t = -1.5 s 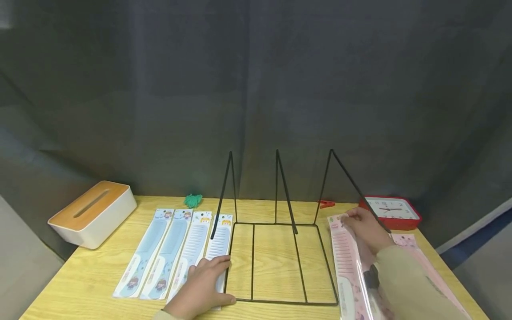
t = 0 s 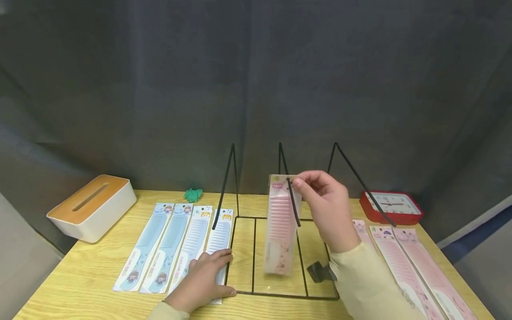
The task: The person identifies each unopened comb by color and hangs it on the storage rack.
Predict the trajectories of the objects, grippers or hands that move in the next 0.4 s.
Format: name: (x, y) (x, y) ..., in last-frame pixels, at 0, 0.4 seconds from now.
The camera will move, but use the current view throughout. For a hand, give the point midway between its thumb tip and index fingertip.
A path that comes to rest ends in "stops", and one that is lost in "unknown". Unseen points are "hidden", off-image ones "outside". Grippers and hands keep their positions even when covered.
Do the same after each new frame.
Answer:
packaged pink wide-tooth comb: (281, 225) (281, 193)
right hand: (301, 180) (293, 150)

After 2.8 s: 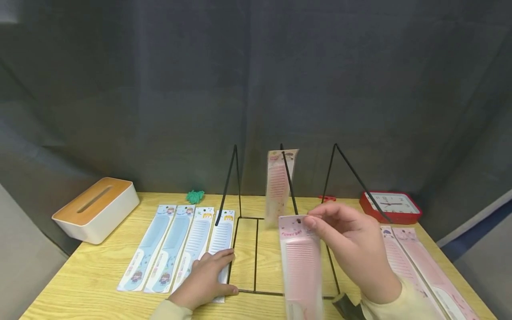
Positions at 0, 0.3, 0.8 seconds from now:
packaged pink fine-tooth comb: (302, 274) (290, 238) (281, 196)
right hand: (313, 218) (303, 187) (296, 154)

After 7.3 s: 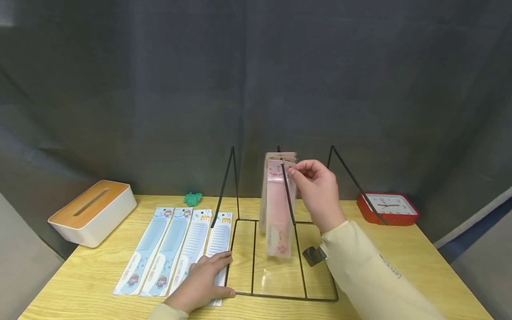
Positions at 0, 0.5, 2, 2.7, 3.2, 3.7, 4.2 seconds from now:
packaged pink fine-tooth comb: (279, 209) (276, 198) stops
packaged blue wide-tooth comb: (218, 248) (218, 248) (218, 248) (216, 258) (215, 259) (211, 283) (216, 291)
left hand: (244, 272) (244, 271) (239, 243) (230, 217) (227, 208) (220, 231) (219, 231)
right hand: (298, 170) (299, 179) (327, 273) stops

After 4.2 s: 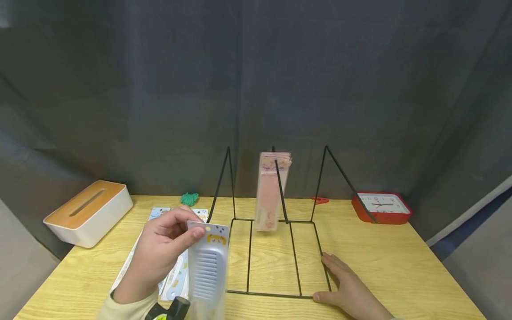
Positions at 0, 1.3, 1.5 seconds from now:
packaged blue wide-tooth comb: (207, 283) (227, 198) (228, 187)
left hand: (213, 227) (232, 159) (233, 153)

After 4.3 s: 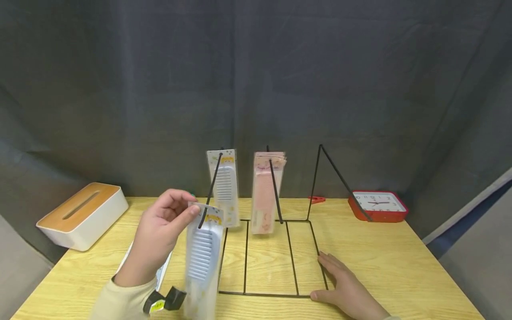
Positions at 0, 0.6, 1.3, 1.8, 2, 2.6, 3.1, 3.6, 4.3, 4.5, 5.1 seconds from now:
packaged blue wide-tooth comb: (203, 263) (221, 196) (223, 192) (223, 192) (223, 192) (223, 192) (223, 192) (223, 192) hidden hidden hidden
packaged blue fine-tooth comb: (164, 265) (164, 265) (164, 265) (171, 242) (174, 243) (168, 253) (176, 281) (199, 265) (223, 198) (222, 193) (222, 193)
left hand: (208, 202) (220, 156) (186, 197) (186, 213) (188, 219) (192, 216) (190, 226) (200, 211) (216, 163) (213, 162) (173, 206)

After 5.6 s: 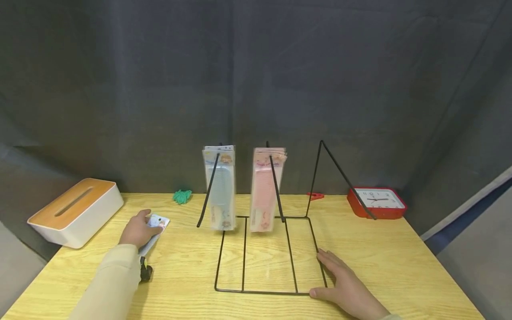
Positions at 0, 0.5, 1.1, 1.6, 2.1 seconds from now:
packaged blue fine-tooth comb: (145, 246) (145, 253) (173, 291) (194, 285) (208, 252)
left hand: (166, 219) (168, 214) (189, 232) (204, 224) (211, 202)

